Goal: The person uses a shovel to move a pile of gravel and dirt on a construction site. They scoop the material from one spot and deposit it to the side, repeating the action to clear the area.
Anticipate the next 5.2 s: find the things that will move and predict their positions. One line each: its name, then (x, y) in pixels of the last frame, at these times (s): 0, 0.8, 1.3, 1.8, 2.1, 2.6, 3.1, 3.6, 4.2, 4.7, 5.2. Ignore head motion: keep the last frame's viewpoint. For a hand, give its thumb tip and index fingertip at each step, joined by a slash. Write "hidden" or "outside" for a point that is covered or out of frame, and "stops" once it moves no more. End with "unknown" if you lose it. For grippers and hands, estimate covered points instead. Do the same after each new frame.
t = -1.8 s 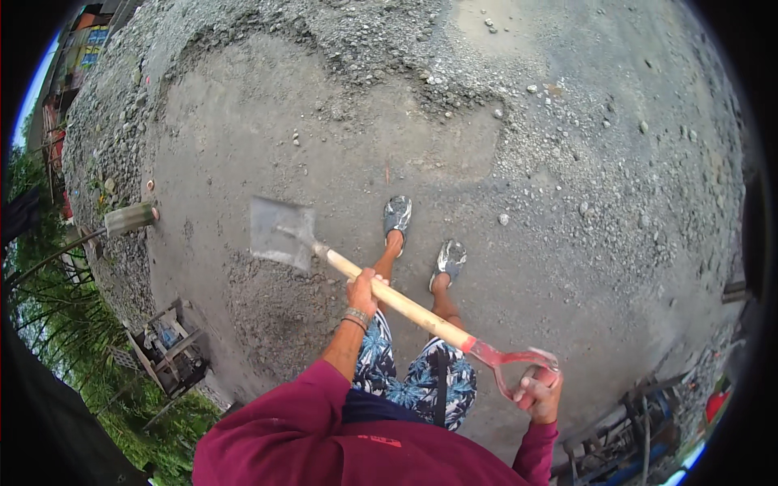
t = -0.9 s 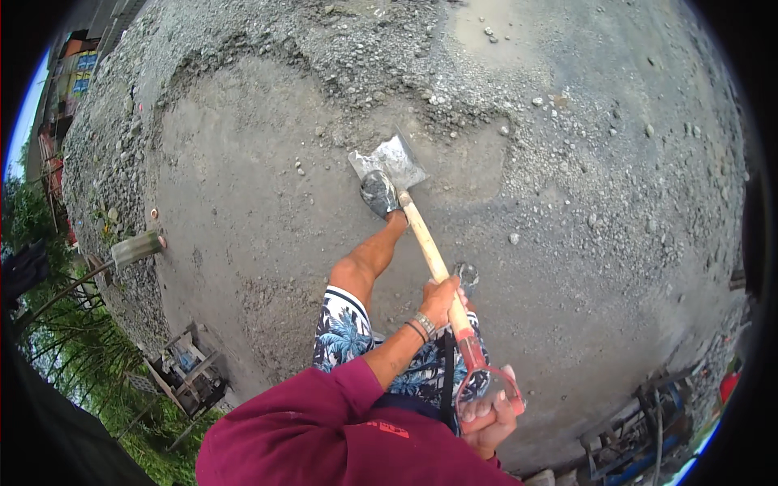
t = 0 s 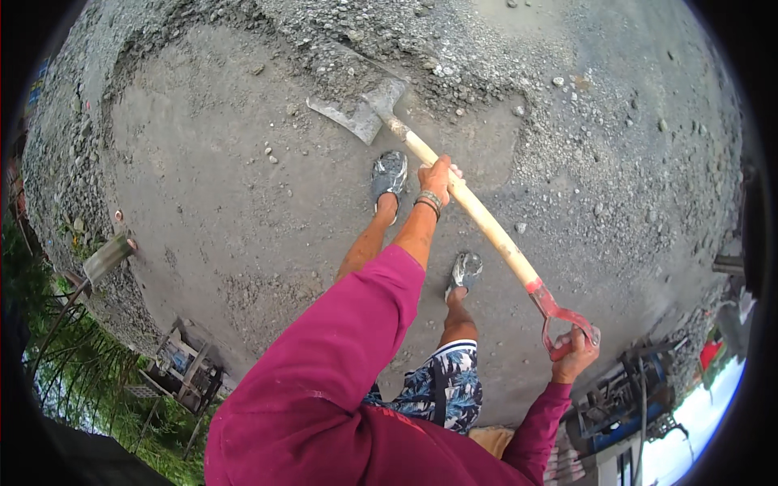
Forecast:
shovel with wooden shaft and red handle: (462, 194) (405, 370) (444, 240) (426, 178) (402, 192) (401, 166) (418, 139) (353, 297) (438, 328) (450, 274) (436, 201)
left hand: (449, 157)/(445, 160) (364, 324)/(363, 324) (459, 232)/(457, 236) (458, 177)/(456, 181) (433, 204)/(432, 210) (425, 166)/(426, 173) (399, 104)/(398, 109) (301, 239)/(301, 248) (427, 278)/(422, 280) (460, 266)/(457, 269) (453, 205)/(448, 210)
right hand: (578, 324)/(580, 324) (547, 418)/(556, 388) (524, 368)/(522, 340) (554, 311)/(550, 283) (505, 345)/(506, 310) (495, 274)/(493, 265) (558, 258)/(560, 261) (523, 379)/(539, 367) (529, 437)/(533, 410) (515, 406)/(514, 382) (519, 351)/(517, 324)

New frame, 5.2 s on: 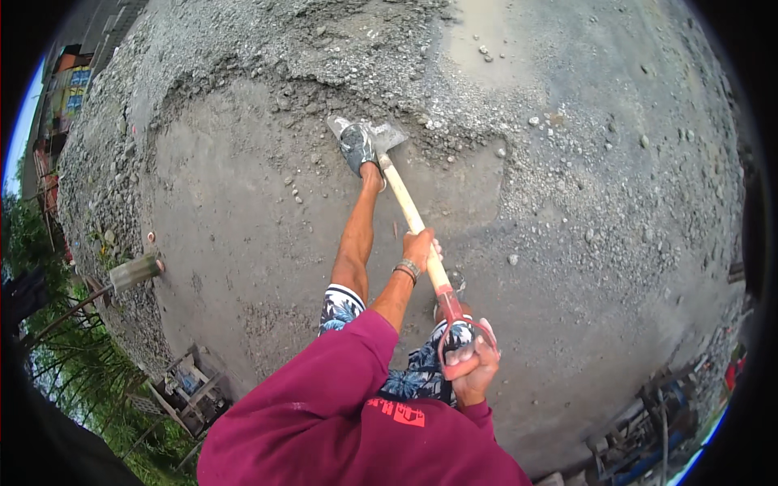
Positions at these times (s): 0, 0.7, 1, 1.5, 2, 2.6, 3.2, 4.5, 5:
shovel with wooden shaft and red handle: (415, 222) (418, 214) (422, 217) (402, 227) (335, 379) (439, 311) (442, 280) (423, 216) (422, 227)
left hand: (434, 231)/(431, 235) (437, 225)/(436, 230) (427, 213)/(426, 218) (404, 207)/(402, 210) (295, 343)/(297, 350) (442, 287)/(439, 289) (453, 283)/(450, 287) (432, 209)/(427, 216) (426, 208)/(424, 212)
right hand: (487, 340)/(488, 321) (493, 318)/(490, 311) (486, 316)/(484, 314) (505, 341)/(508, 345) (462, 407)/(471, 394) (493, 433)/(493, 415) (491, 410)/(494, 389) (477, 329)/(476, 327) (506, 358)/(507, 361)

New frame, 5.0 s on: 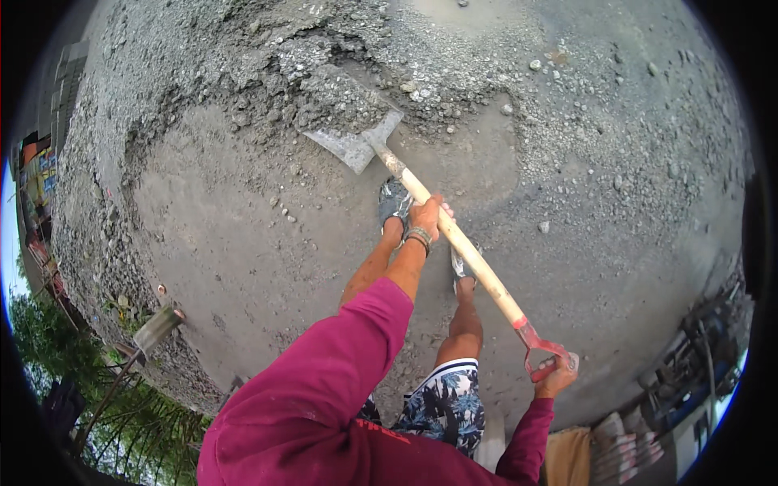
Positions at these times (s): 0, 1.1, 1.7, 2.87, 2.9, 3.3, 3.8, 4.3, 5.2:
shovel with wooden shaft and red handle: (441, 221) (424, 329) (354, 239) (344, 168) (344, 168) (367, 164) (355, 184) (295, 413) (334, 316)
left hand: (440, 197)/(439, 200) (419, 298)/(419, 301) (393, 235)/(395, 238) (395, 197)/(400, 202) (390, 190)/(395, 195) (357, 143)/(360, 151) (342, 155)/(342, 162) (272, 376)/(276, 384) (359, 298)/(362, 300)
right hand: (561, 352)/(563, 354) (569, 426)/(569, 401) (470, 353)/(465, 324) (455, 261)/(456, 239) (459, 261)/(458, 244) (489, 261)/(490, 261) (548, 285)/(553, 289) (363, 456)/(360, 448) (394, 467)/(388, 468)

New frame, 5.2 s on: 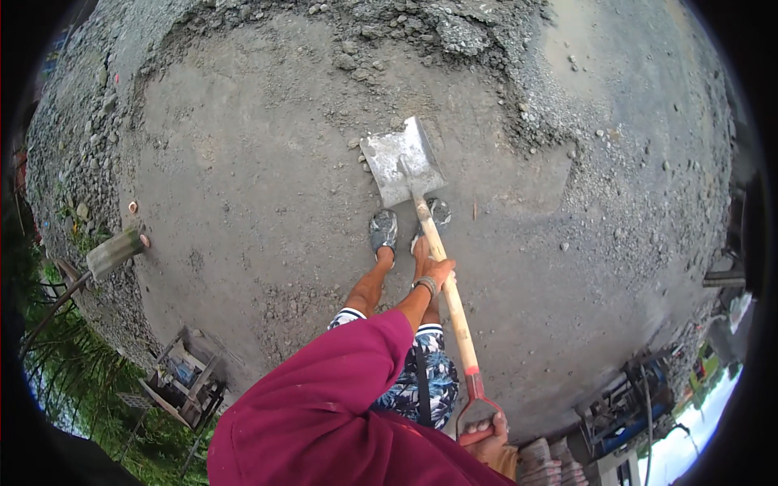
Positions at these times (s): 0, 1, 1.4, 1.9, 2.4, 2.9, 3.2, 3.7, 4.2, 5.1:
shovel with wooden shaft and red handle: (444, 270) (450, 122) (430, 107) (442, 135) (443, 123) (415, 238) (400, 326) (482, 264) (490, 240) (504, 134)
left hand: (454, 260)/(450, 263) (479, 162)/(477, 169) (460, 161)/(457, 165) (451, 141)/(446, 148) (437, 102)/(435, 105) (333, 199)/(331, 212) (313, 297)/(316, 301) (476, 238)/(470, 240) (489, 251)/(485, 254) (504, 161)/(501, 166)
right hand: (502, 412)/(493, 417) (535, 239)/(529, 251) (515, 236)/(506, 246) (511, 240)/(511, 241) (542, 244)/(548, 248) (555, 282)/(572, 273) (538, 325)/(552, 316) (517, 397)/(515, 381) (523, 356)/(520, 345) (560, 253)/(554, 242)

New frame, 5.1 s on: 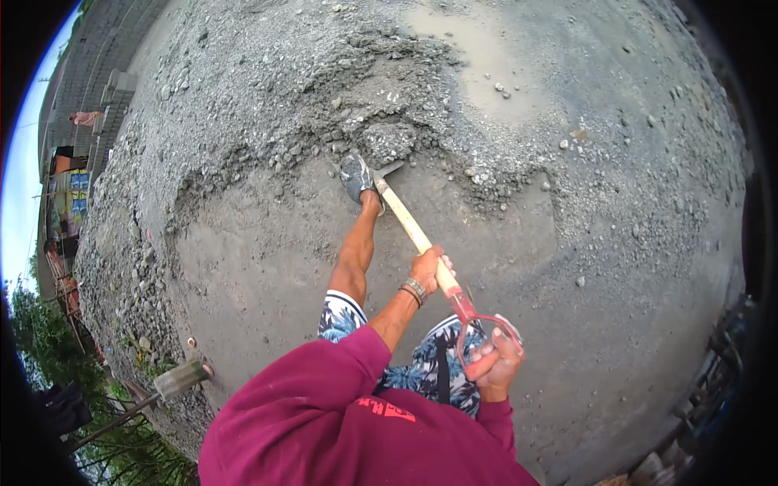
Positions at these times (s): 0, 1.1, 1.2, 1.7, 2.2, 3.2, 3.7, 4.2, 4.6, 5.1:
shovel with wooden shaft and red handle: (416, 234) (423, 260) (412, 267) (338, 443) (353, 388) (460, 337) (450, 284) (441, 277) (441, 279) (435, 285)
left hand: (442, 251)/(443, 256) (408, 232)/(407, 237) (392, 240)/(391, 245) (330, 423)/(334, 429) (347, 373)/(355, 374) (480, 357)/(475, 358) (468, 297)/(464, 300) (461, 293)/(458, 298) (443, 280)/(439, 285) (437, 257)/(435, 260)
right hand: (499, 326)/(496, 315) (550, 338)/(553, 339) (561, 325)/(566, 326) (420, 455)/(426, 442) (475, 432)/(490, 408) (516, 452)/(511, 436) (501, 392)/(501, 373) (488, 382)/(485, 370) (473, 380)/(471, 379) (477, 398)/(478, 398)

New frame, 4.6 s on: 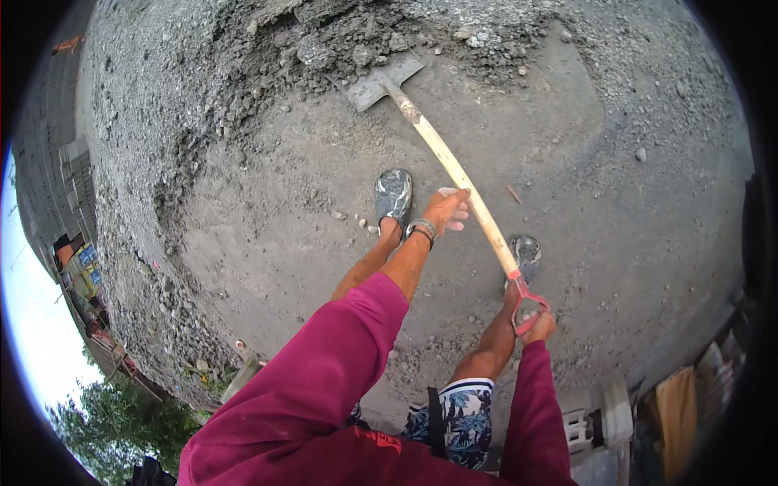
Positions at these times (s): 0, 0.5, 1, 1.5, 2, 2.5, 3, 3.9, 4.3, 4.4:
shovel with wooden shaft and red handle: (463, 186) (458, 198) (473, 346) (450, 451) (538, 332) (554, 284) (543, 132) (530, 147) (532, 280) (508, 383)
left hand: (468, 188)/(464, 195) (447, 158)/(445, 162) (379, 302)/(380, 311) (383, 436)/(386, 434) (536, 298)/(531, 299) (557, 292)/(552, 294) (557, 147)/(555, 160) (513, 109)/(510, 114) (431, 222)/(429, 234) (392, 319)/(394, 330)
right hand: (542, 308)/(539, 306) (555, 335)/(556, 336) (654, 327)/(663, 332) (584, 419)/(593, 404) (606, 455)/(601, 438) (608, 420)/(600, 400) (669, 296)/(656, 272) (657, 312)/(662, 314) (727, 306)/(735, 300) (715, 363)/(728, 349)

